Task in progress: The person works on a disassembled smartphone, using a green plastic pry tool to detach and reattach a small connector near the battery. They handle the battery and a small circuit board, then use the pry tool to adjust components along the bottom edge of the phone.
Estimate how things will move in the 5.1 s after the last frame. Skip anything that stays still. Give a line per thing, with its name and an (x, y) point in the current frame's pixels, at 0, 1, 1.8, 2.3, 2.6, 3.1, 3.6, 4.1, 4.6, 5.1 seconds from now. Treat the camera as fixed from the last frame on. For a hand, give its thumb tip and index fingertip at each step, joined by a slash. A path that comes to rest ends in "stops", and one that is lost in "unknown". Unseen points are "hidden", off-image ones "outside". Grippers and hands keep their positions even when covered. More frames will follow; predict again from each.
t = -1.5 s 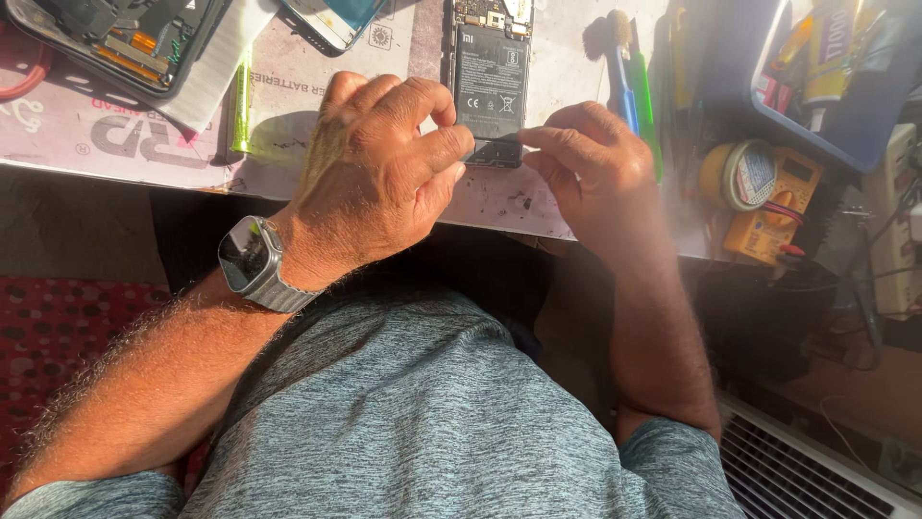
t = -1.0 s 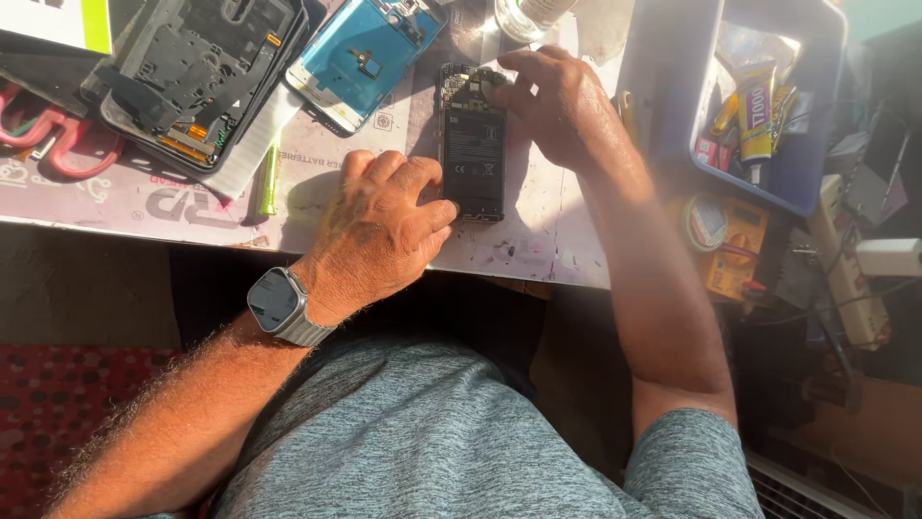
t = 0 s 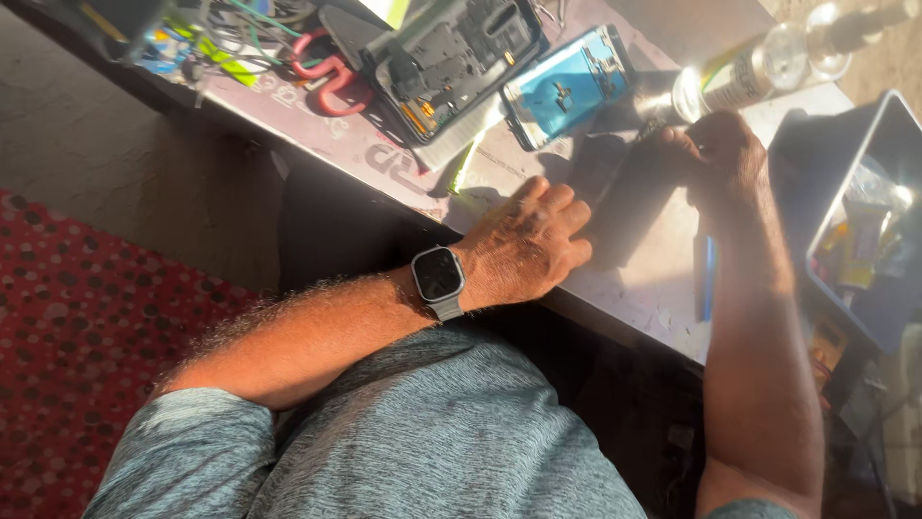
opened smartphone with exposed battery: (628, 195) (661, 213) (654, 206) (653, 209) (648, 207) (635, 211) (640, 201) (627, 209) stops
green precision screwdriver: (465, 159) (465, 159) (465, 159) (465, 159) (465, 159) (465, 159) (465, 159) (465, 159) (465, 159) (500, 166)
left hand: (567, 256)/(557, 256) (620, 252)/(627, 220) (609, 240)/(613, 217) (608, 218)/(599, 196) (596, 244)/(604, 226) (600, 258)/(599, 251) (598, 251)/(596, 249) (568, 184)/(561, 158) (445, 96)/(433, 78) (474, 93)/(460, 80)
right hand: (661, 133)/(685, 140) (712, 191)/(697, 180) (635, 268)/(638, 232) (639, 265)/(641, 233) (634, 263)/(642, 233) (615, 270)/(669, 216) (618, 276)/(625, 259) (657, 243)/(652, 235) (482, 196)/(476, 173) (490, 234)/(481, 210)

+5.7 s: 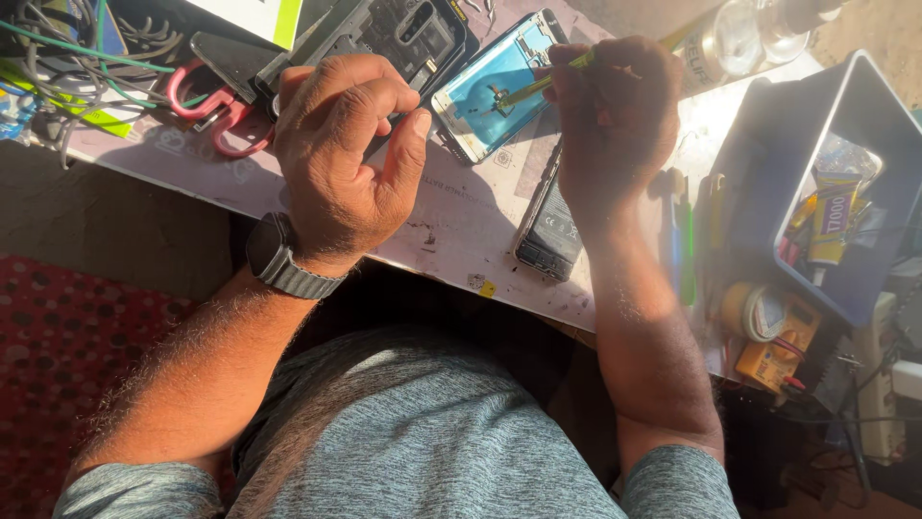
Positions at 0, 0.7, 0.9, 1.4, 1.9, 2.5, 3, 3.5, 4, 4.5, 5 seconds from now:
green precision screwdriver: (553, 78) (578, 100) (590, 135) (615, 165) (626, 183) (656, 219) (626, 210) (624, 211) (619, 215) (592, 262) (576, 250)
left hand: (421, 111)/(409, 103) (446, 135)/(461, 117) (496, 160)/(497, 143) (529, 185)/(513, 183) (545, 195)/(519, 202) (542, 210)/(525, 206) (550, 214)/(530, 202) (554, 215)/(531, 203) (534, 211)/(526, 199) (491, 236)/(497, 229) (499, 317)/(511, 268)
right hand: (559, 73)/(567, 60) (584, 93)/(638, 72) (614, 123)/(682, 109) (637, 158)/(699, 148) (621, 182)/(710, 177) (674, 213)/(742, 208) (640, 205)/(712, 197) (637, 204)/(706, 196) (629, 209)/(700, 204) (588, 266)/(647, 253) (570, 252)/(627, 235)

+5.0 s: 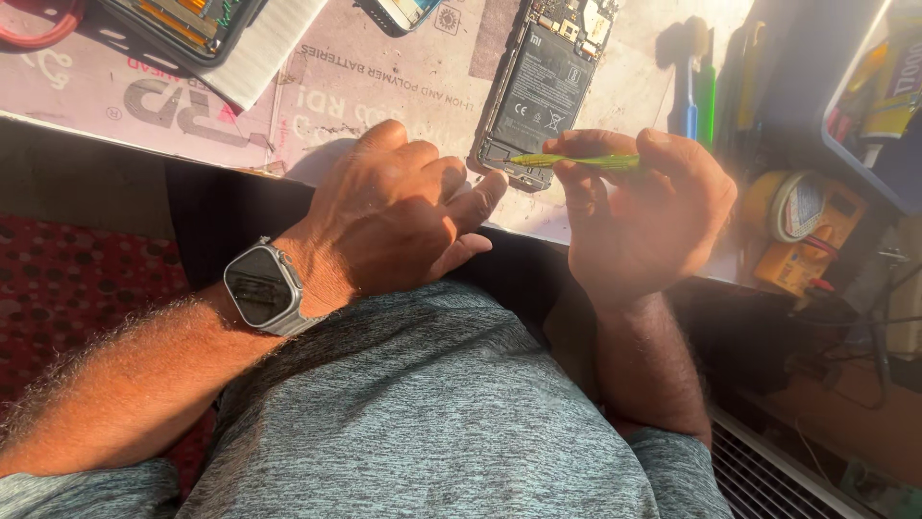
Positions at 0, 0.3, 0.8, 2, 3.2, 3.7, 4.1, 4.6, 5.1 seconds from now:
green precision screwdriver: (576, 161) (577, 152) (637, 169) (631, 176) (611, 177) stops
left hand: (480, 248)/(492, 186) (486, 262)/(504, 167) (484, 245)/(505, 155) (485, 234)/(510, 145) (490, 152)/(493, 149) (504, 159)/(502, 136) stops
right hand: (568, 163)/(651, 136) (576, 150)/(661, 122) (646, 166)/(732, 151) (632, 175)/(710, 162) (604, 172)/(639, 138) (600, 174)/(625, 144) (608, 167)/(631, 145) (606, 167)/(634, 141) (628, 164)/(636, 144)

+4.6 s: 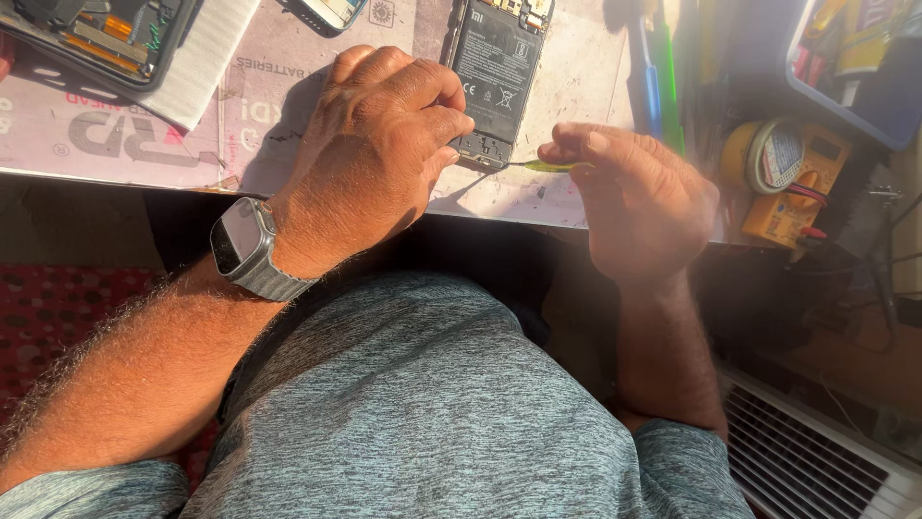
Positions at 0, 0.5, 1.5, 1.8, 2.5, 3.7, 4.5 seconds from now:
right hand: (565, 156)/(588, 127) (590, 150)/(592, 130) (577, 151)/(593, 135) (589, 135)/(605, 112) (574, 158)/(595, 123) (577, 144)/(602, 117) (598, 149)/(560, 139)

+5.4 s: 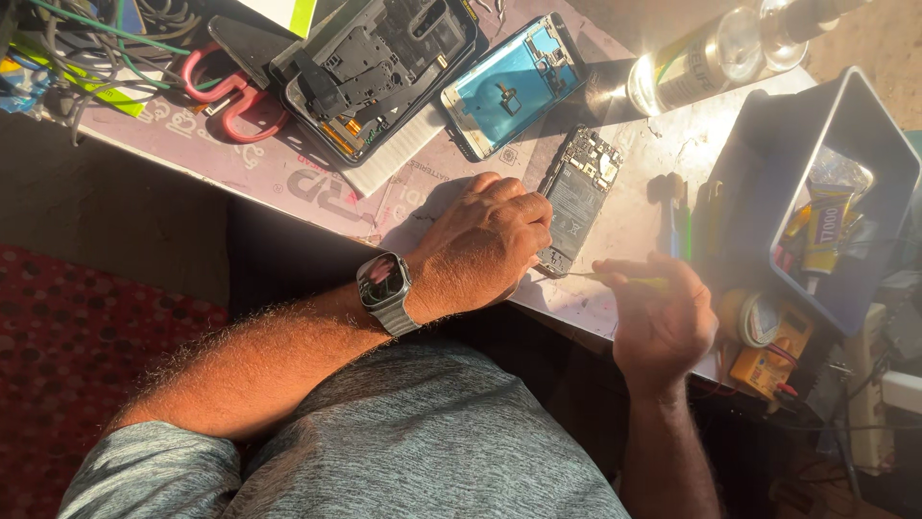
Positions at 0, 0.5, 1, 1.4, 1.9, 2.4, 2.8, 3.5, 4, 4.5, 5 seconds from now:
green precision screwdriver: (622, 278) (571, 86) (550, 86) (610, 142) (614, 191) (622, 199) (617, 203) (618, 210) (630, 213) (634, 217) (619, 213)
left hand: (532, 255)/(535, 252) (515, 225)/(464, 254) (516, 212)/(496, 202) (508, 203)/(508, 166) (525, 213)/(533, 195) (531, 208)/(524, 205) (537, 228)/(523, 220) (536, 224)/(515, 229) (537, 222)/(518, 225) stops
right hand: (620, 268)/(654, 253) (552, 86)/(596, 39) (551, 82)/(591, 26) (600, 141)/(668, 85) (602, 183)/(667, 140) (606, 193)/(677, 154) (601, 197)/(667, 159) (607, 205)/(675, 168) (620, 208)/(690, 174) (623, 209)/(695, 176) (610, 205)/(677, 169)

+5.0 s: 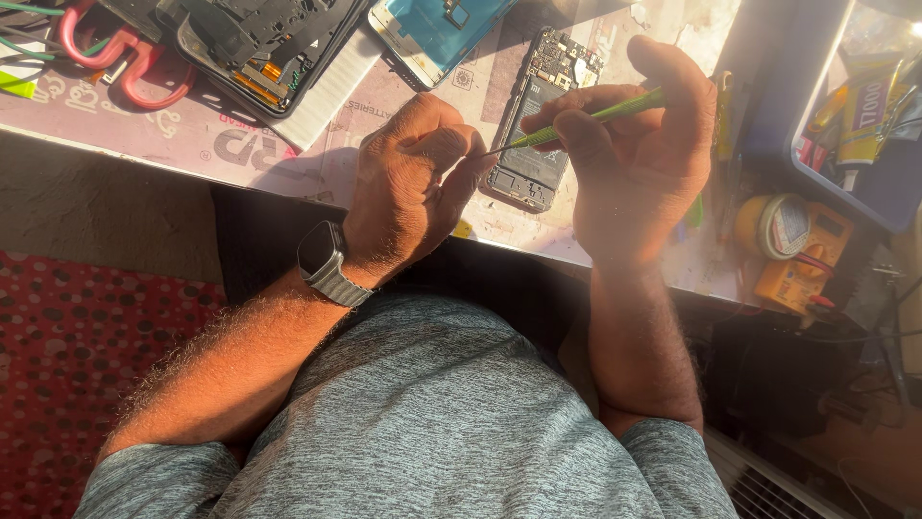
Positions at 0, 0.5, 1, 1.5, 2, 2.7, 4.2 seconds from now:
green precision screwdriver: (579, 124) (566, 134) (563, 139) (599, 158) (606, 196) (570, 206) (540, 200)
left hand: (494, 156)/(474, 157) (489, 154)/(472, 147) (487, 155)/(473, 151) (489, 185)/(486, 159) (467, 179)/(472, 187) (450, 158)/(466, 145) (453, 172)/(470, 139)
right hand: (568, 117)/(637, 57) (547, 127)/(620, 76) (546, 133)/(614, 78) (589, 156)/(669, 109) (604, 192)/(675, 158) (563, 202)/(626, 170) (528, 202)/(580, 166)

